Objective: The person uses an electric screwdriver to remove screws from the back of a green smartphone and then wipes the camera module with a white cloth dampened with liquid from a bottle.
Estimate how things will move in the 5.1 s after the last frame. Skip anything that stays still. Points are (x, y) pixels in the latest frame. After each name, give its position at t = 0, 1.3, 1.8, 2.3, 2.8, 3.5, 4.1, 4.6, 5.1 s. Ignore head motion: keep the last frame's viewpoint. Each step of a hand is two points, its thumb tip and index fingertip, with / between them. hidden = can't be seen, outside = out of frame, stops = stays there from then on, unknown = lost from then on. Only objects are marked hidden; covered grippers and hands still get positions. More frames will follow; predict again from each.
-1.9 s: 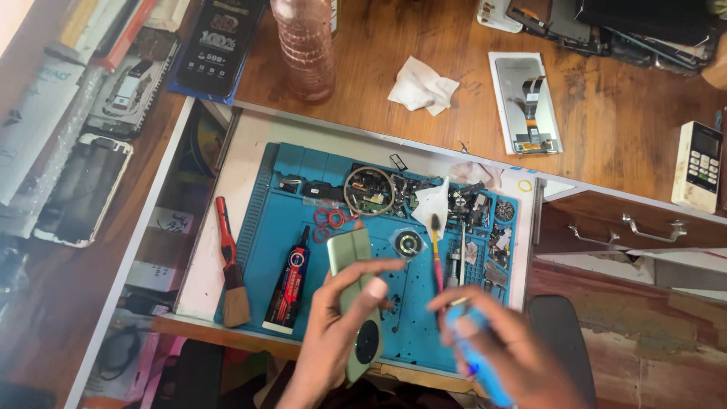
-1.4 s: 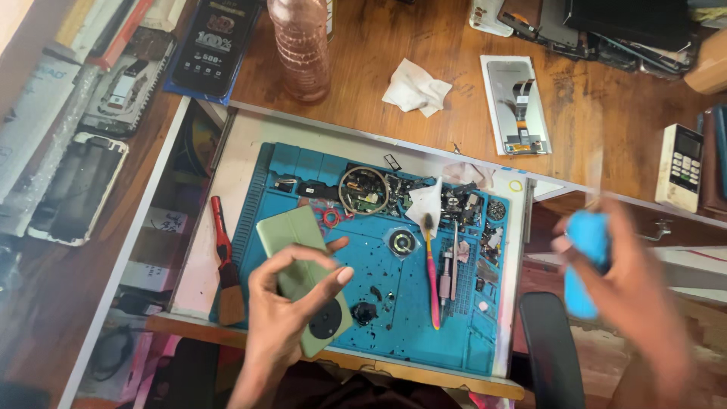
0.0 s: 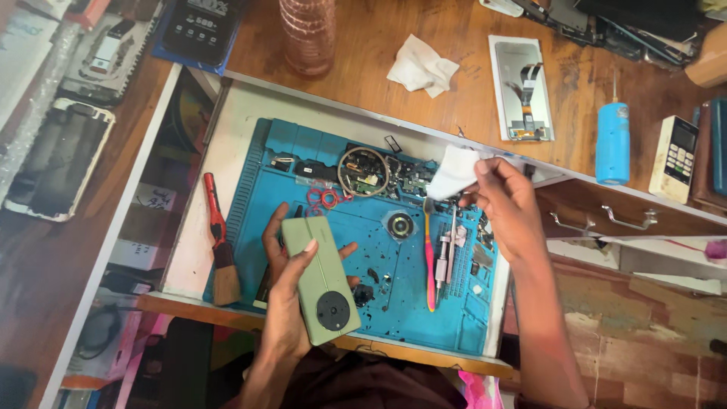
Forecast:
green smartphone: (321, 278) (307, 245) (288, 237) (309, 233) (322, 231) (320, 234) (309, 234) (277, 295) (278, 265)
small white cloth: (454, 173) (317, 305) (314, 299) (380, 287) (320, 305) (368, 294) (342, 295) (375, 260) (302, 236)
left hand: (312, 244)/(286, 204) (239, 205)/(266, 144) (223, 202)/(247, 134) (214, 192)/(261, 130) (237, 185)/(284, 121) (245, 187)/(289, 123) (218, 201)/(265, 131) (294, 250)/(292, 211) (318, 239)/(314, 233)
right hand: (472, 171)/(466, 175) (362, 303)/(344, 284) (364, 302)/(345, 281) (438, 257)/(431, 242) (385, 286)/(378, 268) (423, 259)/(411, 260) (390, 274)/(375, 272) (398, 237)/(394, 213) (344, 216)/(336, 201)

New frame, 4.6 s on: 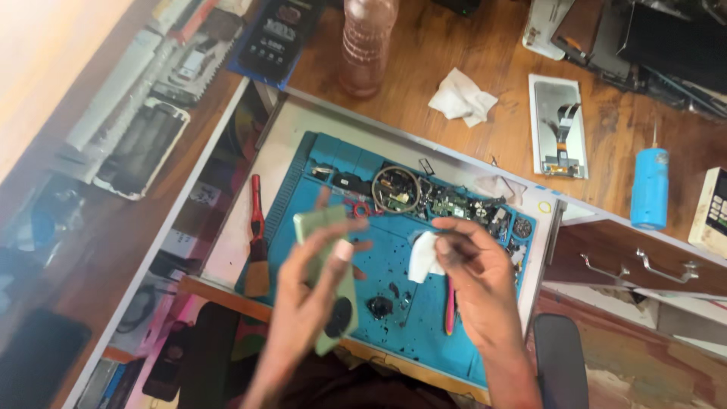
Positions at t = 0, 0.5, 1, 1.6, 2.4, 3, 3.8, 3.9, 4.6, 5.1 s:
green smartphone: (327, 279) (328, 255) (306, 243) (322, 237) (333, 244) (335, 246) (328, 248) (329, 246) (326, 247) (297, 263)
small white cloth: (425, 256) (375, 230) (349, 208) (376, 212) (396, 224) (400, 226) (401, 229) (396, 226) (386, 216) (340, 221)
pinkish plastic bottle: (367, 40) (367, 40) (369, 7) (432, 84) (447, 93) (470, 99) (450, 114) (447, 115) (424, 127) (403, 8)
left hand: (347, 242)/(348, 208) (366, 237)/(362, 232) (335, 212)/(338, 217) (359, 213)/(363, 222) (377, 224)/(383, 222) (379, 230)/(388, 229) (371, 225)/(382, 222) (372, 224)/(383, 220) (363, 218)/(376, 216) (327, 226)/(336, 225)
right hand: (438, 247)/(435, 225) (392, 220)/(385, 206) (355, 44)/outside (431, 123)/(440, 98) (459, 96)/(455, 110) (466, 116)/(468, 117) (443, 122)/(463, 118) (444, 119)/(460, 118) (412, 156)/(448, 88) (384, 19)/outside

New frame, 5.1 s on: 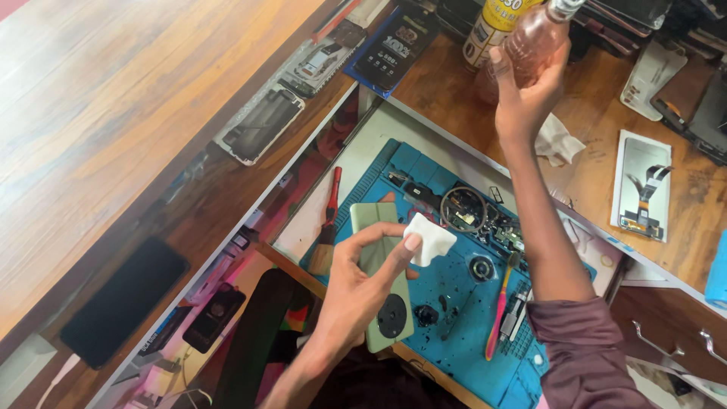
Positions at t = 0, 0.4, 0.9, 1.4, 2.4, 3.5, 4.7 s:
green smartphone: (381, 270) (389, 258) (406, 267) (413, 254) (424, 257) (433, 260) (437, 265)
small white cloth: (429, 240) (445, 235) (463, 256) (496, 294) (447, 290) (440, 295) (450, 317)
pinkish plastic bottle: (529, 51) (534, 79) (534, 79) (534, 79) (534, 79) hidden hidden
left hand: (419, 243)/(421, 242) (431, 237)/(434, 235) (456, 262)/(448, 247) (397, 202)/(426, 196) (401, 195)/(416, 163) (408, 195)/(426, 166) (411, 195)/(437, 173)
right hand: (498, 55)/(553, 23) (525, 140)/(520, 138) (486, 251)/(475, 245) (491, 291)/(501, 278) (454, 305)/(449, 287) (446, 303)/(447, 286) (459, 325)/(460, 305)

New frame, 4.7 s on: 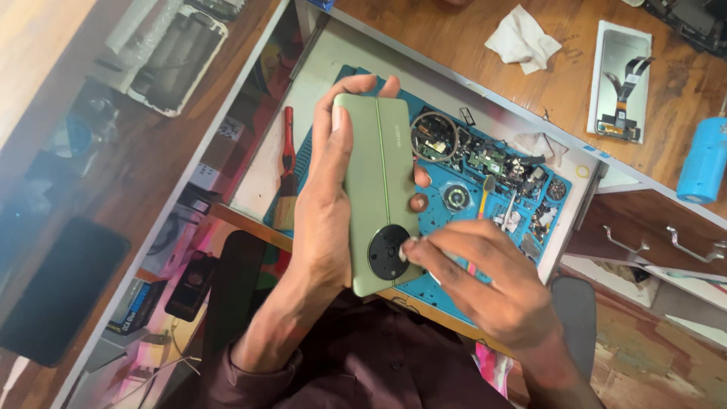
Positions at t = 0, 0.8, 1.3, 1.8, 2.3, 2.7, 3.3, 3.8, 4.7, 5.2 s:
green smartphone: (381, 193) (365, 182) (365, 173) (377, 176) (396, 193) (395, 191) (405, 193) (405, 184) (418, 196) (414, 194)
small white cloth: (406, 250) (408, 235) (404, 253) (422, 236) (415, 235) (418, 236) (424, 234) (528, 247) (437, 277) (442, 284)
left hand: (334, 110)/(370, 83) (303, 115)/(346, 77) (296, 127)/(336, 88) (312, 126)/(355, 94) (337, 126)/(383, 99) (338, 123)/(382, 92) (352, 129)/(394, 105) (334, 115)/(389, 69) (368, 121)/(421, 84) (368, 127)/(407, 86)
right hand: (418, 257)/(414, 235) (424, 258)/(416, 233) (420, 267)/(415, 240) (431, 253)/(429, 228) (429, 253)/(427, 225) (428, 252)/(428, 229) (439, 251)/(438, 233) (528, 243)/(535, 232) (442, 271)/(431, 246) (432, 278)/(439, 249)

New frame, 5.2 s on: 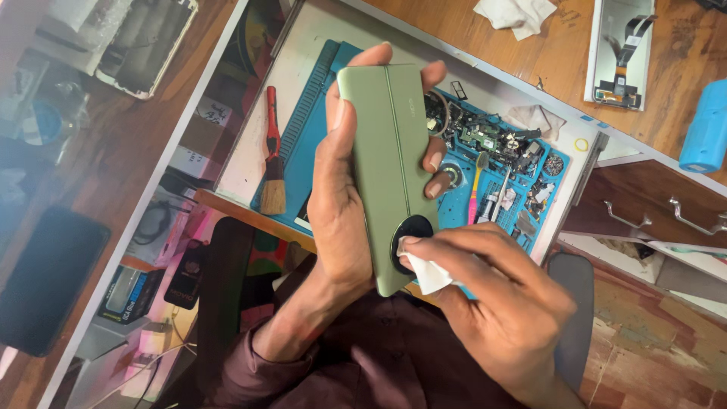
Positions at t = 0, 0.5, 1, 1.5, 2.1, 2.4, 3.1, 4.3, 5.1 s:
green smartphone: (391, 177) (372, 166) (354, 164) (361, 169) (342, 164) (351, 165) (347, 156) (356, 175) (382, 168)
small white cloth: (425, 270) (413, 278) (412, 285) (405, 274) (407, 282) (446, 262) (416, 283) (411, 263) (453, 277)
left hand: (336, 107)/(378, 60) (309, 118)/(346, 63) (287, 120)/(328, 69) (292, 128)/(334, 82) (269, 127)/(313, 74) (265, 114)/(303, 39) (267, 140)/(307, 78) (284, 150)/(315, 98) (303, 95)/(352, 30)
right hand: (416, 264)/(420, 234) (412, 272)/(419, 243) (411, 274)/(415, 243) (409, 273)/(408, 237) (411, 270)/(410, 244) (427, 250)/(444, 228) (423, 266)/(421, 238) (415, 259)/(405, 232) (463, 283)/(446, 248)

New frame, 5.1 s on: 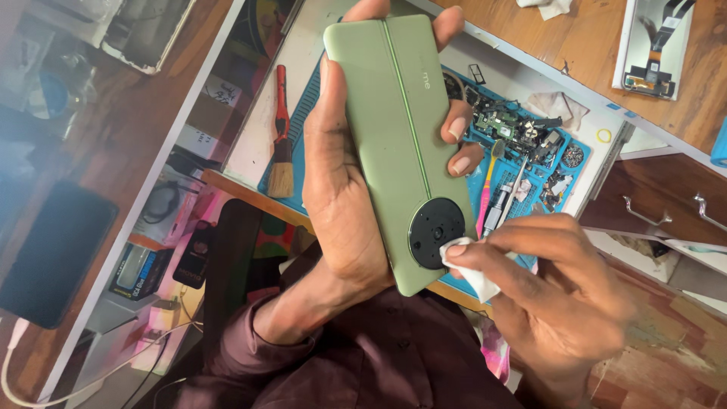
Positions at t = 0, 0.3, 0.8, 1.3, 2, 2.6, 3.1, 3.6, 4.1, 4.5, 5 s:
green smartphone: (402, 153) (404, 151) (412, 163) (427, 177) (429, 166) (429, 162) (431, 178) (432, 167) (410, 158) (387, 162) (366, 151)
small white cloth: (471, 270) (456, 274) (448, 285) (445, 286) (445, 285) (456, 242) (449, 233) (439, 236) (430, 231) (423, 225) (415, 244)
left hand: (323, 72)/(377, 1) (329, 73)/(383, 6) (349, 80)/(400, 26) (368, 88)/(421, 48) (373, 70)/(436, 45) (400, 66)/(464, 49) (414, 82)/(469, 74) (409, 77)/(455, 57) (383, 78)/(413, 40) (352, 92)/(377, 50) (328, 119)/(342, 73)
right hand: (481, 277)/(466, 240) (455, 270)/(451, 242) (444, 272)/(441, 247) (436, 275)/(438, 257) (454, 270)/(447, 254) (464, 241)/(449, 212) (449, 227)/(445, 201) (442, 229)/(438, 205) (444, 234)/(439, 201) (434, 229)/(425, 199) (424, 244)/(414, 221)

